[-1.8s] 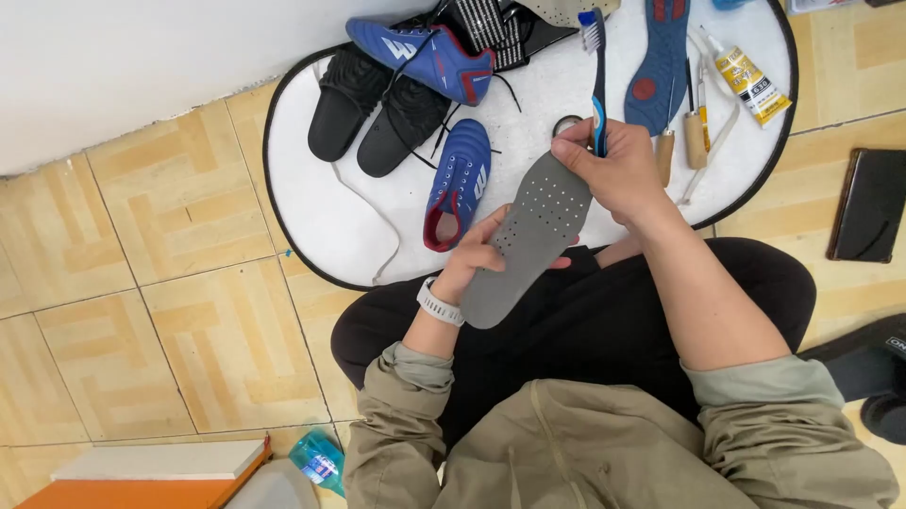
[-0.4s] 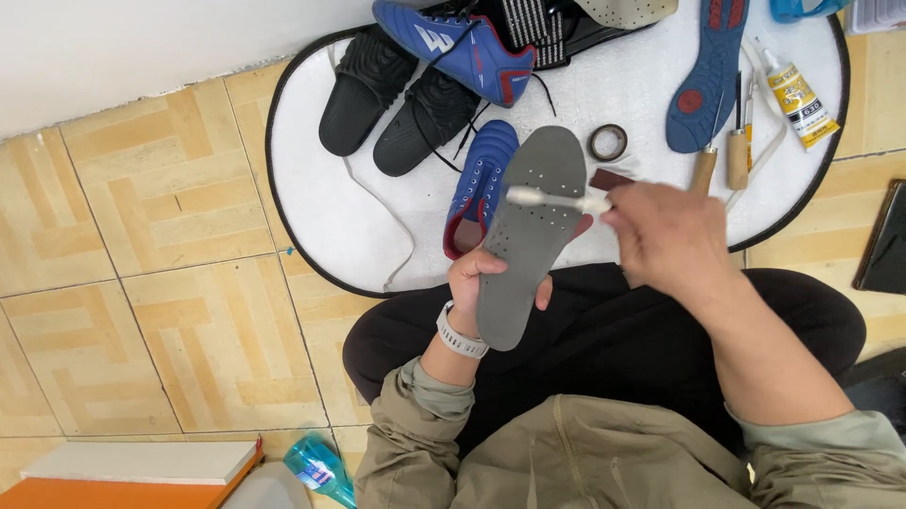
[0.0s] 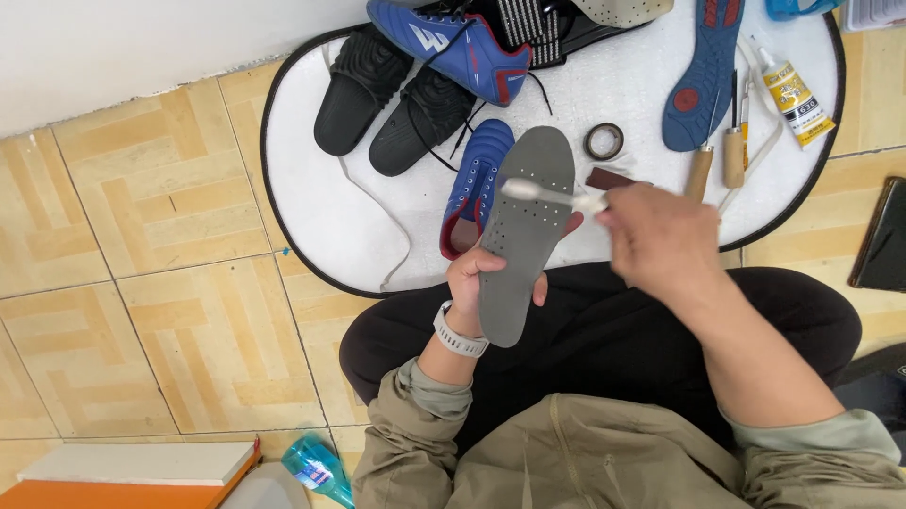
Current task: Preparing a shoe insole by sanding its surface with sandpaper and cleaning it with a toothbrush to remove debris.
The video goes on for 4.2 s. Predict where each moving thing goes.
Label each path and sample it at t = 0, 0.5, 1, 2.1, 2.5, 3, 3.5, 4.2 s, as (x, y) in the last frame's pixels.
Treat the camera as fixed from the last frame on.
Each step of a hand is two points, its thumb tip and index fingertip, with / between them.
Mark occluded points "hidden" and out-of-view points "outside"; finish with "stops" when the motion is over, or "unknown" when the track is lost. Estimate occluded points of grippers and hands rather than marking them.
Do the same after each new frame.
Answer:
gray perforated insole: (525, 236) (547, 262) (518, 279) (500, 274) (498, 277) stops
blue and white toothbrush: (586, 202) (626, 140) (570, 224) (594, 176) (595, 198) (608, 172) (580, 192) (596, 160)
left hand: (502, 262)/(539, 198) (535, 284)/(572, 205) (507, 249)/(533, 182) (486, 243)/(512, 180) (488, 242)/(522, 184) (486, 247)/(525, 194) (491, 255)/(536, 193) (499, 246)/(530, 193)
right hand: (602, 209)/(609, 210) (589, 175)/(589, 174) (580, 221)/(588, 215) (610, 163)/(621, 172) (609, 187)/(606, 189) (627, 157)/(628, 159) (591, 185)/(591, 184) (602, 161)/(615, 158)

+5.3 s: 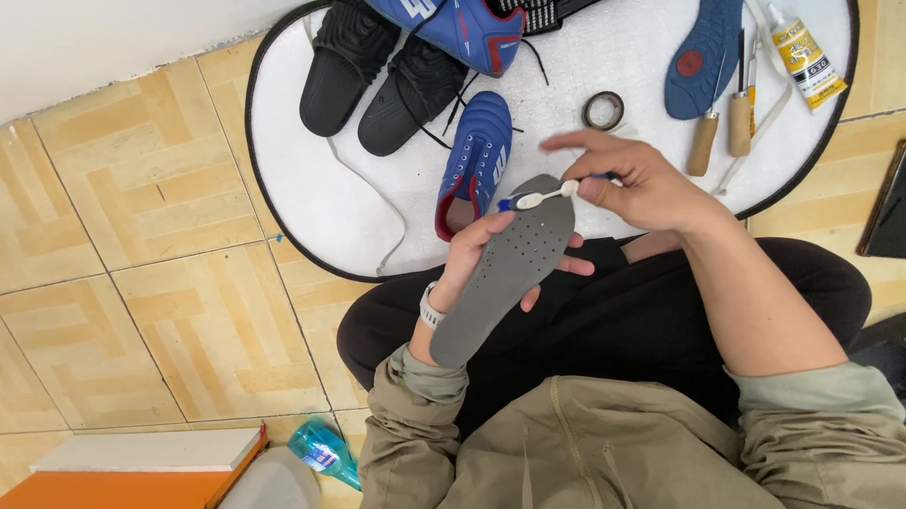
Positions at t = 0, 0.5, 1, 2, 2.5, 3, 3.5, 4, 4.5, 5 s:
gray perforated insole: (505, 270) (528, 219) (510, 198) (481, 203) (472, 231) (495, 258) (486, 236) (485, 239) (484, 226) (487, 233)
blue and white toothbrush: (571, 188) (590, 138) (595, 143) (588, 138) (599, 164) (560, 205) (588, 157) (556, 188) (574, 160) (583, 126)
left hand: (510, 214)/(570, 212) (481, 233)/(536, 182) (494, 196)/(494, 187) (460, 200)/(459, 157) (465, 237)/(472, 198) (467, 211)/(527, 214) (464, 203)/(525, 226) (456, 203)/(520, 209) (455, 199)/(520, 200) (461, 204)/(524, 207)
right hand: (568, 185)/(561, 196) (601, 141)/(589, 154) (607, 143)/(605, 140) (609, 128)/(610, 133) (615, 153)/(610, 154) (569, 195)/(574, 200) (600, 150)/(601, 154) (560, 179)/(566, 178) (582, 160)/(578, 160) (590, 126)/(595, 127)

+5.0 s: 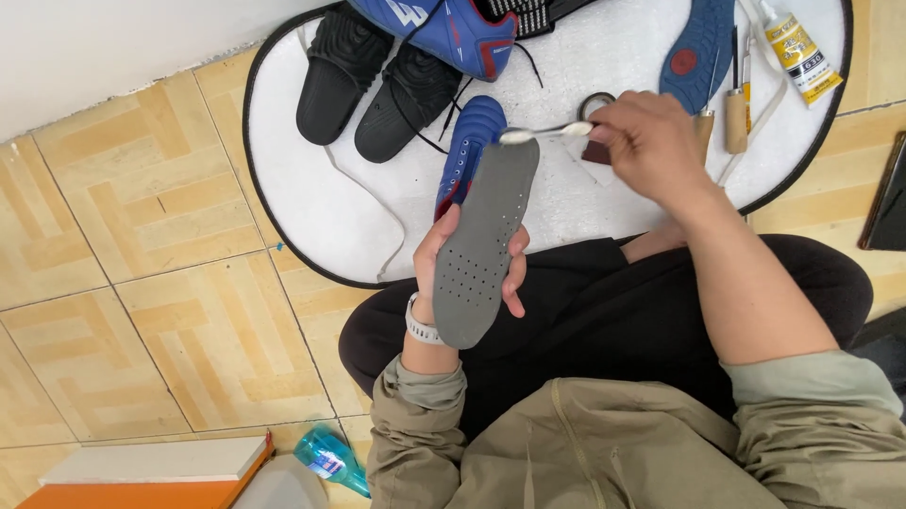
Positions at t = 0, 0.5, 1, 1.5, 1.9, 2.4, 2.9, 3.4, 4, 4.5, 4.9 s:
gray perforated insole: (484, 239) (486, 236) (483, 231) (490, 212) (499, 211) (494, 212) (494, 204) (495, 210) (491, 213) (567, 214) (524, 230)
blue and white toothbrush: (578, 129) (548, 174) (568, 153) (587, 143) (577, 157) (562, 168) (591, 143) (584, 129) (569, 142) (634, 85) (592, 110)
left hand: (457, 211)/(520, 211) (457, 211)/(521, 214) (456, 206)/(517, 209) (460, 233)/(519, 180) (460, 210)/(523, 174) (449, 218)/(513, 178) (459, 212)/(509, 175) (457, 221)/(513, 191) (447, 229)/(512, 185) (536, 241)/(497, 168) (515, 237)/(540, 166)
right hand: (585, 128)/(590, 128) (552, 167)/(556, 167) (575, 152)/(576, 151) (605, 132)/(601, 130) (587, 149)/(589, 141) (572, 167)/(572, 161) (604, 129)/(601, 137) (603, 107)/(595, 127) (571, 141)/(575, 141) (604, 132)/(609, 149) (619, 115)/(598, 148)

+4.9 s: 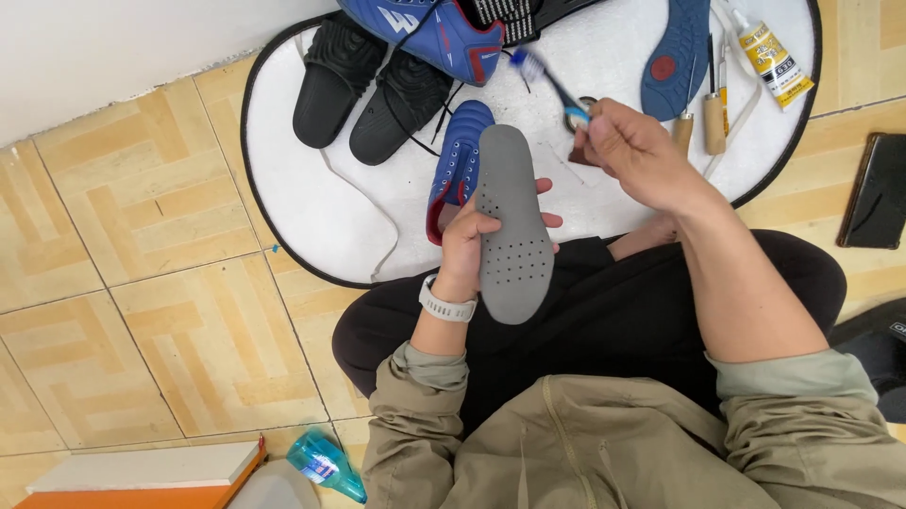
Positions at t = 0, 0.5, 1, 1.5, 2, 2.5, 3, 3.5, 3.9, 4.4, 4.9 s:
gray perforated insole: (511, 225) (508, 239) (496, 231) (532, 217) (509, 198) (504, 175) (495, 183) (493, 186) (497, 187) (509, 194) (517, 193)
blue and white toothbrush: (572, 109) (567, 185) (623, 82) (597, 111) (569, 113) (567, 160) (564, 166) (591, 130) (581, 137) (564, 138) (530, 175)
left hand: (502, 231)/(525, 164) (506, 254)/(525, 179) (494, 247)/(506, 174) (545, 247)/(498, 183) (466, 200)/(525, 164) (454, 196)/(505, 165) (470, 230)/(500, 176) (462, 236)/(502, 183) (469, 235)/(506, 179) (472, 250)/(516, 200) (486, 243)/(538, 202)
right hand: (597, 113)/(579, 146) (578, 180)/(570, 181) (647, 93)/(643, 82) (550, 165)/(554, 161) (610, 108)/(594, 117) (594, 150)/(598, 152) (580, 162)/(583, 162) (614, 127)/(621, 127) (604, 134)/(610, 132) (584, 132)/(593, 132) (551, 168)/(560, 167)

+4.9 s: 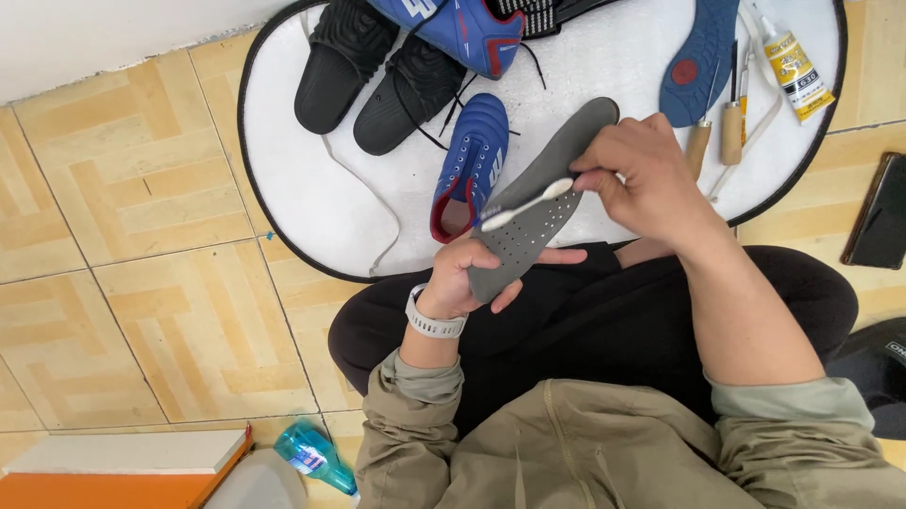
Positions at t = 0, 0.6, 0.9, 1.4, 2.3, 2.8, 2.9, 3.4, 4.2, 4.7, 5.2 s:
gray perforated insole: (537, 202) (516, 217) (520, 201) (515, 201) (525, 210) (527, 208) (531, 211) (537, 211) (534, 205) (535, 218) (541, 200)
blue and white toothbrush: (558, 188) (558, 183) (636, 66) (624, 91) stops
dark red sandpaper strip: (619, 171) (619, 171) (619, 171) (594, 173) (580, 161) (566, 150) (538, 172) (574, 133) (562, 171) (568, 144) (566, 165)
left hand: (501, 254)/(557, 211) (497, 248)/(523, 168) (491, 261)/(527, 194) (483, 258)/(499, 204) (493, 247)/(524, 189) (500, 247)/(537, 192) (497, 260)/(524, 216) (504, 262)/(529, 182) (507, 248)/(546, 212) (518, 257)/(561, 206) (513, 253)/(542, 188)
right hand: (571, 175)/(580, 175) (564, 174)/(575, 169) (660, 82)/(662, 82) (610, 160)/(616, 149) (539, 210)/(533, 197) (566, 194)/(540, 189) (525, 209)/(513, 211) (592, 148)/(563, 152) (538, 209)/(524, 214) (568, 158)/(557, 159) (534, 201)/(524, 207)

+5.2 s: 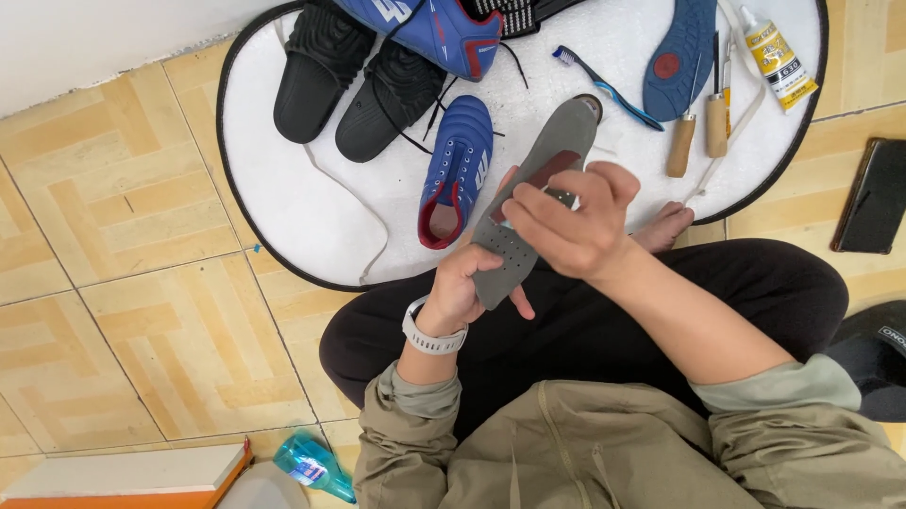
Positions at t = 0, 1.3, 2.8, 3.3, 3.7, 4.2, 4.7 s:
gray perforated insole: (527, 205) (521, 194) (495, 222) (482, 272) (491, 282) (500, 292) (498, 266)
dark red sandpaper strip: (546, 177) (557, 156) (525, 239) (530, 187) (544, 158) (546, 224) (591, 141)
left hand: (500, 261)/(527, 192) (494, 253)/(526, 209) (490, 173)/(482, 174) (484, 242)/(501, 202) (486, 274)/(526, 198) (494, 289)/(555, 223) (503, 232)/(532, 194)
right hand: (518, 208)/(509, 213) (533, 232)/(528, 190) (508, 216)/(507, 222) (516, 220)/(508, 238) (518, 188)/(525, 194) (547, 214)/(537, 226) (523, 224)/(548, 189)

